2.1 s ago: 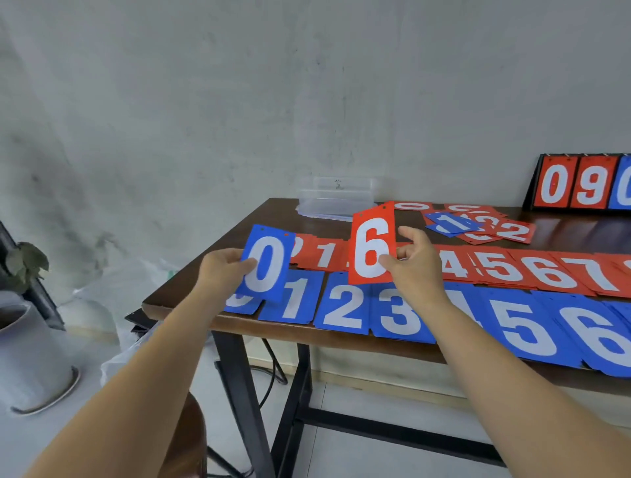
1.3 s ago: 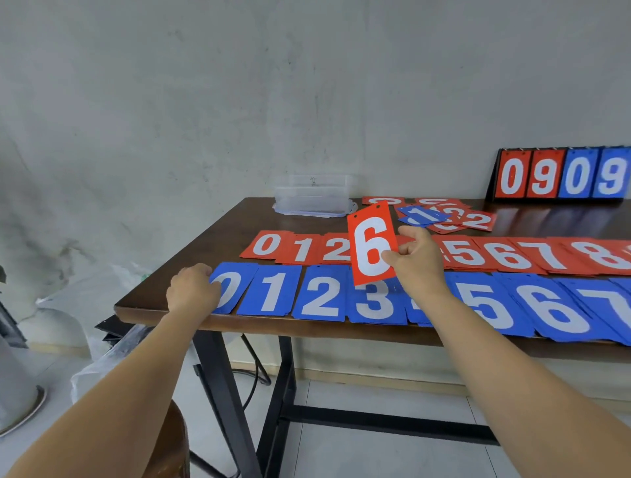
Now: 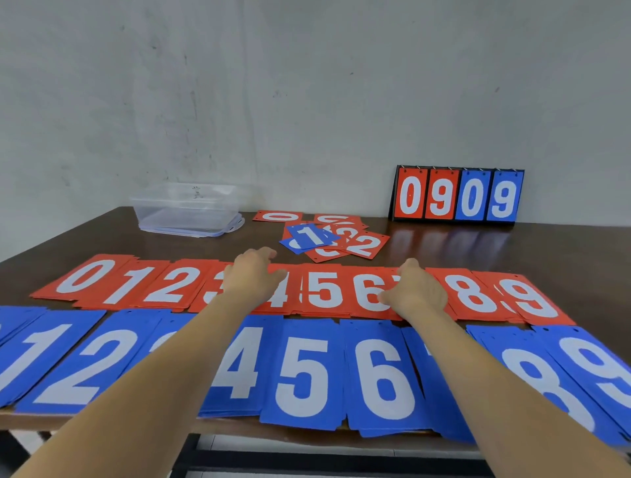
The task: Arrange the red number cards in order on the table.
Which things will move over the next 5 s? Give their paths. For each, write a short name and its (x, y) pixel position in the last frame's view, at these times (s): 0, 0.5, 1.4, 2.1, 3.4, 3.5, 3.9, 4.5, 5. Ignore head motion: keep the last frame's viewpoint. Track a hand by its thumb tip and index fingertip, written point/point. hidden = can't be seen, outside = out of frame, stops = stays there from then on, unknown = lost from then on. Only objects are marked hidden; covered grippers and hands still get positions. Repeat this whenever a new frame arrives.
blue 1 card: (310, 236) (310, 236) (313, 238) (316, 218) (130, 243) (121, 258) (120, 320) (131, 346) (102, 345)
red 2 card: (366, 244) (366, 244) (368, 244) (367, 225) (203, 228) (188, 239) (179, 269) (178, 284) (175, 284)
left hand: (283, 268)/(272, 250) (294, 250)/(284, 236) (319, 240)/(296, 229) (298, 222)/(295, 213) (63, 242)/(66, 248) (41, 256)/(46, 261) (12, 328)/outside (8, 341)/(5, 329) (101, 300)/(103, 265)
right hand: (380, 292)/(404, 271) (374, 259)/(393, 246) (349, 248)/(380, 239) (375, 231)/(386, 219) (220, 234)/(216, 235) (203, 239)/(203, 241) (188, 267)/(201, 266) (187, 280)/(211, 268) (208, 269)/(229, 260)

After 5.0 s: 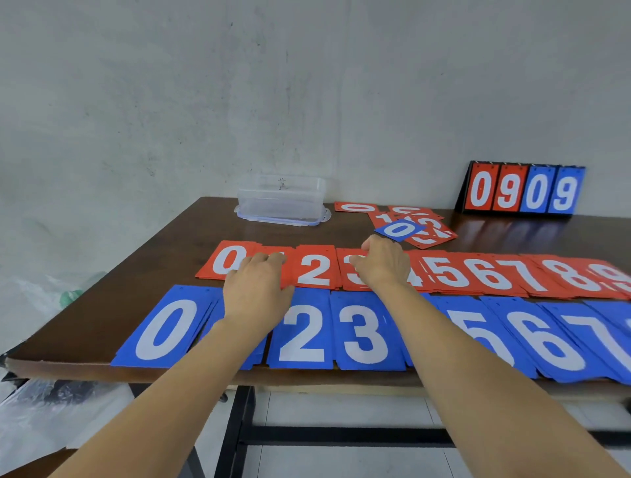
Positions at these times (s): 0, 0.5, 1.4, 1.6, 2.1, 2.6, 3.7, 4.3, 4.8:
blue 0 card: (399, 230) (399, 230) (396, 228) (389, 231) (392, 226) (384, 226) (400, 207) (391, 197) (309, 204)
red 2 card: (437, 230) (437, 230) (432, 230) (448, 231) (441, 225) (444, 223) (477, 203) (467, 198) (412, 204)
left hand: (291, 278)/(282, 248) (377, 242)/(369, 228) (397, 231)/(377, 222) (392, 232)/(367, 226) (395, 234)/(373, 225) (385, 224)/(369, 214) (397, 208)/(385, 205) (384, 206)/(377, 196) (296, 205)/(292, 199)
right hand: (353, 253)/(366, 245) (450, 244)/(462, 247) (444, 230)/(453, 223) (459, 231)/(462, 226) (438, 229)/(456, 228) (451, 229)/(458, 218) (485, 204)/(482, 205) (482, 192)/(484, 188) (424, 198)/(429, 196)

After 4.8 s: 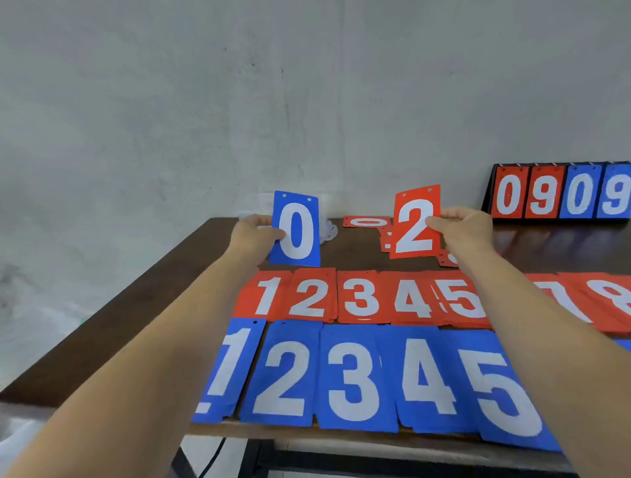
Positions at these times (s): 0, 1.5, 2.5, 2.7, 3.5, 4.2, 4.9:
blue 0 card: (296, 230) (155, 363) (174, 350) stops
red 2 card: (415, 223) (310, 287) (302, 289) stops
red 2 card: (449, 258) (449, 258) (449, 258) (449, 258) (467, 263) (477, 226) (402, 213)
red 1 card: (387, 244) (387, 244) (387, 244) (387, 244) (405, 250) (401, 220) (295, 217)
left hand: (282, 232)/(279, 225) (137, 357)/(131, 331) (373, 259)/(368, 241) (394, 248)/(382, 238) (414, 249)/(394, 235) (391, 210)/(394, 206) (277, 216)/(282, 218)
right hand: (427, 216)/(434, 213) (318, 286)/(331, 280) (483, 257)/(497, 252) (487, 253)/(501, 244) (460, 262)/(470, 244) (485, 217)/(487, 213) (413, 210)/(419, 210)

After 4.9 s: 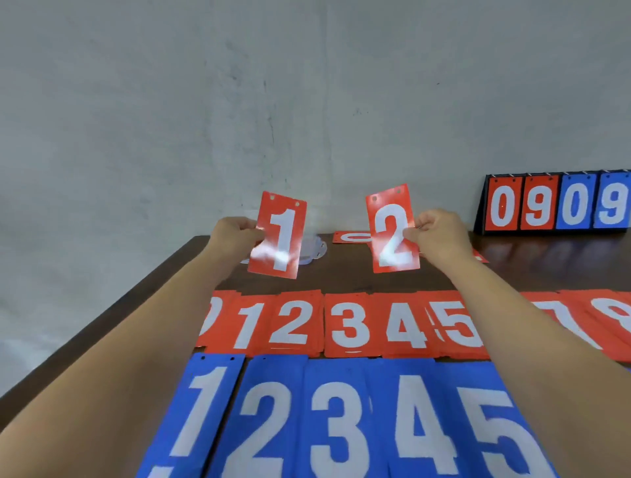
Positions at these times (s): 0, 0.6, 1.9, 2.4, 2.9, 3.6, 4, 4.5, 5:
red 2 card: (392, 231) (297, 304) (296, 320) stops
red 1 card: (279, 237) (239, 313) (249, 321) stops
red 1 card: (389, 253) (389, 253) (389, 253) (389, 253) (391, 257) (397, 261) (387, 261) (373, 243) (302, 239)
red 2 card: (459, 251) (459, 251) (459, 251) (459, 251) (460, 252) (458, 258) (465, 258) (457, 240) (417, 234)
left hand: (259, 237)/(263, 239) (222, 308)/(218, 311) (354, 281)/(346, 269) (401, 251)/(374, 254) (406, 259)/(373, 253) (404, 269)/(379, 262) (383, 262)/(367, 252) (364, 249)/(358, 244) (292, 248)/(297, 243)
right hand: (404, 227)/(410, 227) (308, 301)/(314, 301) (441, 281)/(451, 295) (465, 252)/(488, 243) (454, 260)/(467, 247) (460, 267)/(479, 249) (471, 251)/(484, 246) (472, 234)/(471, 234) (430, 229)/(431, 232)

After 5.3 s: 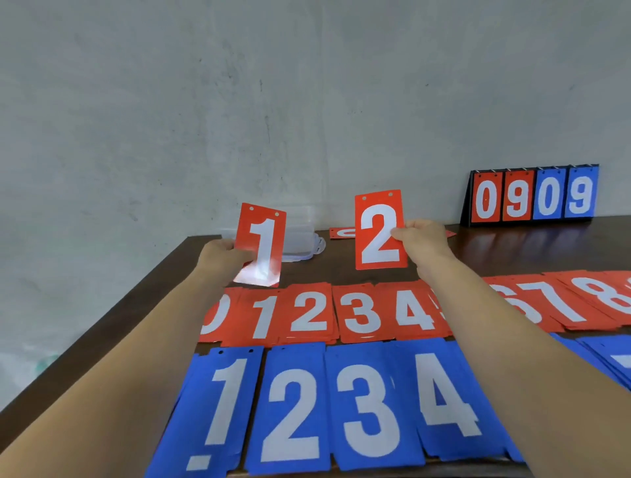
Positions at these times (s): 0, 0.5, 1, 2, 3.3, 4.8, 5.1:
red 1 card: (259, 246) (244, 296) (251, 302) (258, 317) stops
red 2 card: (380, 231) (330, 268) (322, 280) (308, 306) (324, 288) stops
red 0 card: (344, 233) (344, 233) (344, 233) (344, 233) (344, 233) (377, 257) (379, 257)
red 0 card: (424, 236) (424, 236) (424, 236) (424, 236) (424, 236) (441, 257) (438, 254)
left hand: (255, 252)/(256, 253) (239, 296)/(233, 296) (237, 305)/(239, 302) (246, 315)/(231, 314) (379, 247)/(360, 234) (387, 256)/(344, 251) (387, 256)/(346, 250)
right hand: (392, 225)/(391, 230) (336, 269)/(342, 263) (327, 281)/(336, 272) (310, 312)/(331, 294) (446, 245)/(452, 233) (439, 260)/(467, 244) (439, 261)/(460, 246)

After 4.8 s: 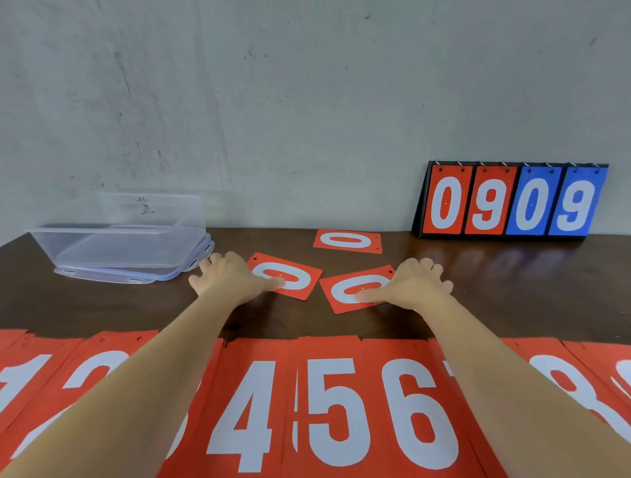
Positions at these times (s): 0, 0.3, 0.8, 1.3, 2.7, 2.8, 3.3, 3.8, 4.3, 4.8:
red 0 card: (282, 276) (285, 276) (290, 274) (276, 258) (258, 254) (258, 258) (247, 265) (179, 262) (37, 283) outside
red 0 card: (359, 289) (356, 284) (363, 288) (358, 249) (262, 257) (260, 263) (249, 269) (177, 268) (13, 289) outside
red 0 card: (347, 240) (347, 240) (347, 240) (347, 240) (352, 278) (353, 277) (341, 270) (225, 239) (61, 274) outside
left hand: (285, 281)/(232, 266) (284, 282)/(236, 265) (287, 285)/(258, 266) (260, 247)/(260, 245) (254, 249)/(244, 240) (253, 252)/(241, 243) (241, 260)/(231, 250) (148, 253)/(162, 244) outside outside
right hand: (354, 295)/(404, 268) (354, 296)/(394, 270) (393, 297)/(406, 261) (387, 235)/(385, 235) (347, 285)/(385, 265) (347, 284)/(384, 264) (345, 282)/(360, 240) (220, 258)/(227, 236) (53, 294)/(59, 293) outside

